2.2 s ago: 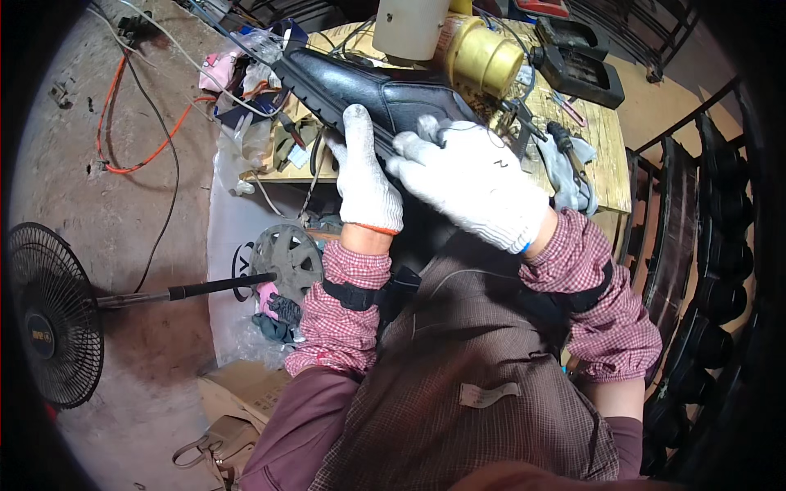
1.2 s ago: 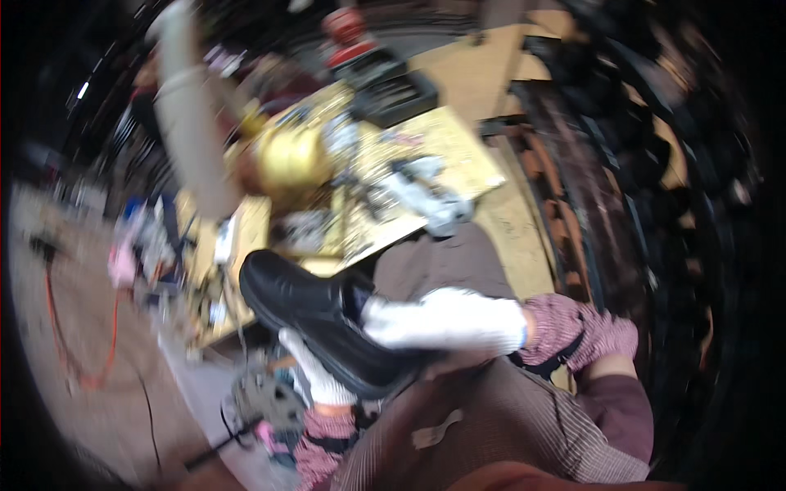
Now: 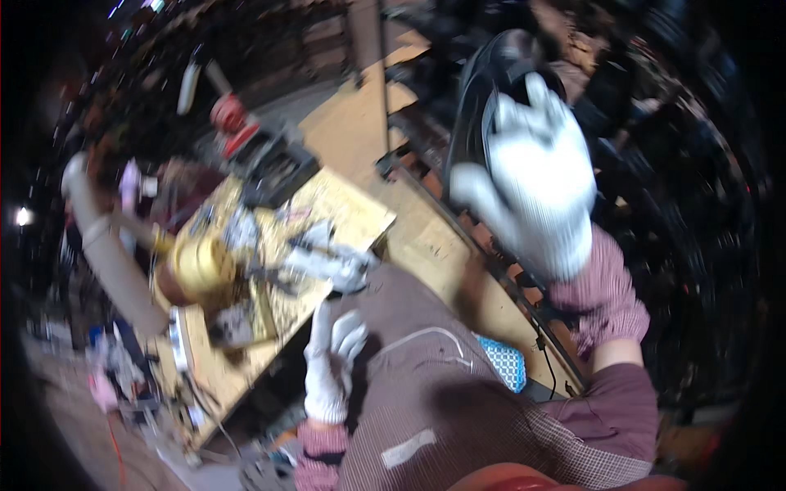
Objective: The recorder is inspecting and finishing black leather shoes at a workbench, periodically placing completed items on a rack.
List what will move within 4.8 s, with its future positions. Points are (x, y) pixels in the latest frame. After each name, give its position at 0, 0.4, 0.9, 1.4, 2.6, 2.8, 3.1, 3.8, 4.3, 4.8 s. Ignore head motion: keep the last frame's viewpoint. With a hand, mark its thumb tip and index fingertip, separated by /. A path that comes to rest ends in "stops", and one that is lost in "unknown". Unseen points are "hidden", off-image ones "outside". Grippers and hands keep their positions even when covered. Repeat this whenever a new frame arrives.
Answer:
black leather shoe: (497, 104) (248, 354) (210, 336) (172, 342) (230, 360) (227, 348) (243, 373) (478, 173) (568, 54) hidden
black leather shoe: (657, 96) (657, 96) (657, 96) (657, 96) (657, 96) (657, 96) (657, 96) (657, 96) (621, 107) (307, 355)
left hand: (302, 344)/(326, 307) (209, 385)/(224, 344) (172, 367)/(188, 346) (150, 350)/(151, 346) (206, 384)/(207, 353) (217, 349)/(214, 329) (225, 384)/(240, 350) (298, 329)/(315, 273) (270, 337)/(291, 296) (280, 354)/(323, 317)
right hand: (472, 190)/(484, 153) (379, 367)/(354, 328) (408, 335)/(391, 307) (404, 307)/(378, 283) (423, 329)/(404, 316) (444, 319)/(423, 303) (402, 348)/(370, 324) (502, 294)/(519, 264) (603, 54)/(616, 40) (421, 414)/(388, 376)

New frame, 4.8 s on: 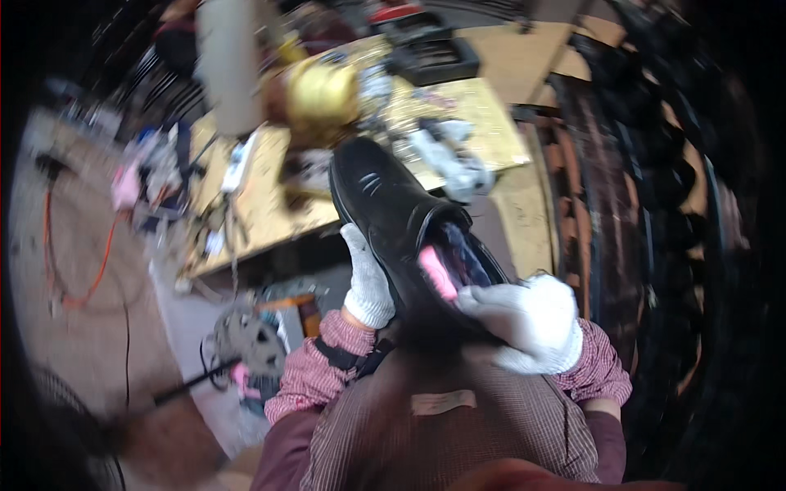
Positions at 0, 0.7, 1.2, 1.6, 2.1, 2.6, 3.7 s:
black leather shoe: (411, 239) (259, 190) (265, 216) (265, 204) (213, 170) (224, 203) (213, 199)
left hand: (350, 228)/(409, 213) (233, 200)/(264, 172) (250, 224)/(279, 193) (230, 218)/(257, 198) (188, 161)/(185, 193) (247, 240)/(204, 209) (215, 206)/(217, 213)
right hand: (475, 357)/(472, 302) (482, 278)/(483, 236) (461, 270)/(450, 226) (478, 267)/(469, 228) (463, 250)/(445, 209) (339, 255)/(328, 248) (294, 238)/(259, 232)

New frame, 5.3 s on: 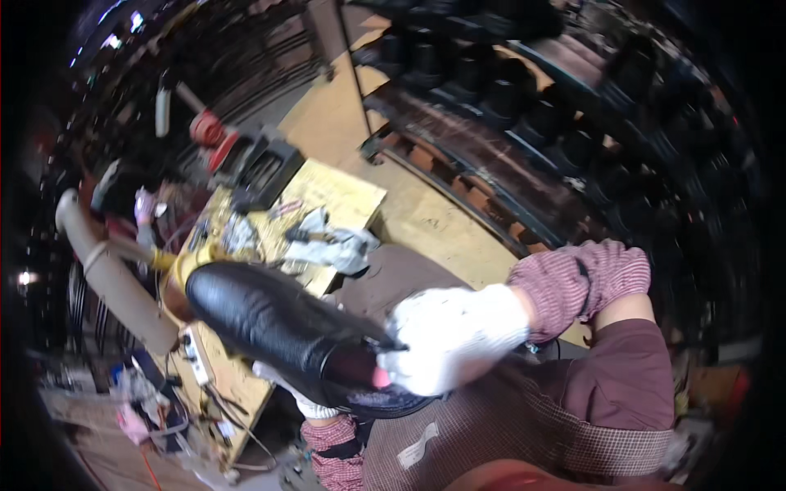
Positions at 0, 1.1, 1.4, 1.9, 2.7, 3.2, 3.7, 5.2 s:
black leather shoe: (301, 338) (569, 37) stops
black leather shoe: (626, 74) (478, 202) (270, 366) (220, 359) (185, 363) (201, 379) (206, 382) (637, 85)
left hand: (257, 368)/(294, 308) (322, 341)/(345, 300) (253, 402)/(261, 350) (200, 403)/(205, 368) (191, 374)/(171, 374) (191, 387)/(199, 383) (182, 414)/(187, 388) (322, 319)/(346, 272)
right hand: (407, 374)/(397, 363) (502, 288)/(503, 252) (395, 381)/(344, 361) (408, 318)/(384, 286) (384, 299)/(355, 277) (267, 358)/(228, 365) (414, 319)/(402, 316) (641, 84)/(650, 70)

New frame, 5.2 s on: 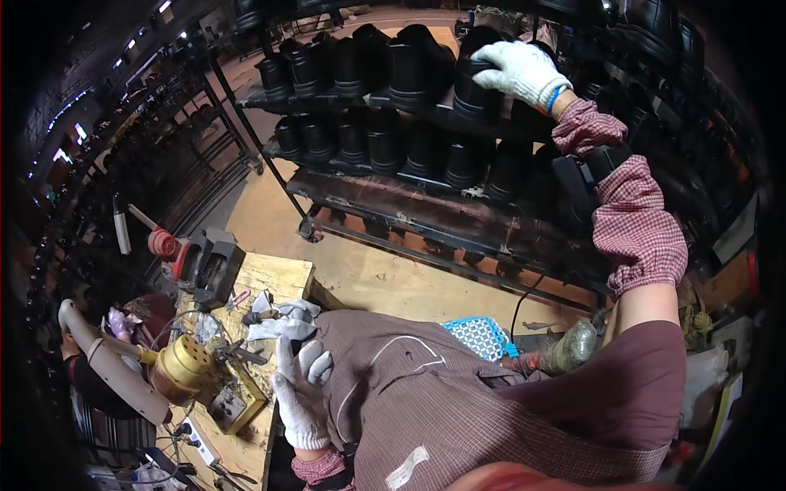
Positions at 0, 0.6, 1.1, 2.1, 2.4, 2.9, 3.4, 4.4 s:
black leather shoe: (536, 103) (354, 318) (239, 439) (247, 444) (212, 447) (198, 446) (214, 464) (275, 437)
left hand: (266, 375)/(284, 338) (294, 405)/(296, 374) (226, 478)/(222, 440) (230, 472)/(229, 442) (193, 463)/(197, 452) (173, 458)/(197, 474) (196, 480)/(207, 484) (258, 471)/(259, 423)
right hand: (477, 73)/(486, 54) (358, 338)/(367, 298) (320, 404)/(285, 388) (354, 358)/(325, 347) (348, 352)/(320, 344) (300, 374)/(263, 376) (346, 402)/(342, 403) (351, 417)/(280, 415)

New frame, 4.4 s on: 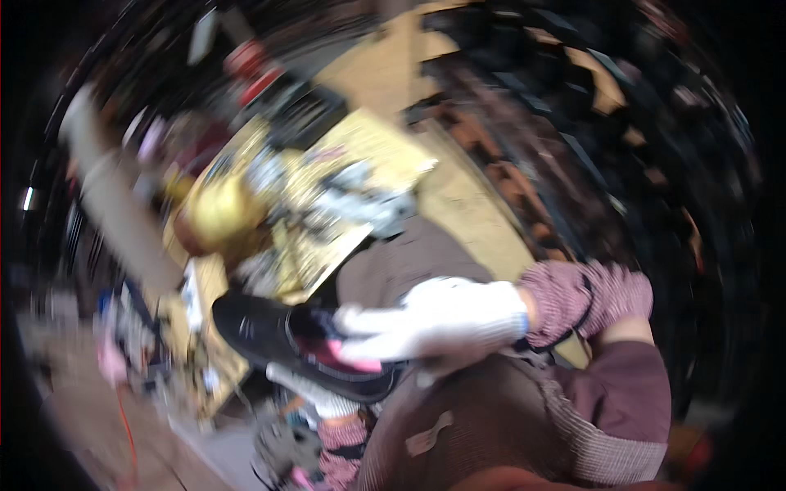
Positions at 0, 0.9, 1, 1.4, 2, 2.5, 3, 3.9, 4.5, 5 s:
black leather shoe: (307, 346) (713, 188) stops
black leather shoe: hidden hidden (737, 244) (677, 328) (297, 325) (232, 299) (243, 314) (193, 313) (200, 326) (201, 326)
left hand: (265, 378)/(289, 315) (404, 296)/(435, 239) (393, 299)/(424, 244) (378, 305)/(404, 255) (265, 349)/(292, 301) (195, 333)/(207, 294) (228, 343)/(231, 312) (166, 339)/(167, 327) (194, 333)/(187, 356) (171, 362)/(184, 356)
right hand: (429, 376)/(353, 346) (731, 200)/(743, 189) unknown

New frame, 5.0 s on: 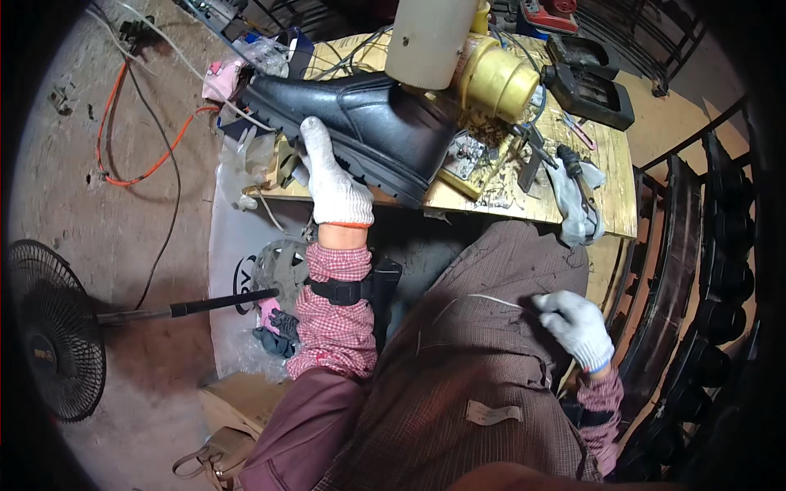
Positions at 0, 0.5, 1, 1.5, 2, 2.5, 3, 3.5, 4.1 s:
black leather shoe: (356, 129) (391, 161) (440, 223) hidden hidden hidden hidden hidden hidden
black leather shoe: hidden hidden hidden hidden hidden (576, 302) (413, 153) (415, 136) (369, 95)
left hand: (304, 127)/(308, 134) (382, 151)/(402, 127) (421, 219)/(479, 214) (617, 341)/(634, 308) (589, 274)/(602, 280) (481, 287)/(507, 230) (341, 159)/(381, 137) (349, 136)/(379, 127) (357, 85)/(327, 87)
right hand: (545, 319)/(546, 308) (583, 329)/(588, 307) (509, 363)/(492, 314) unknown

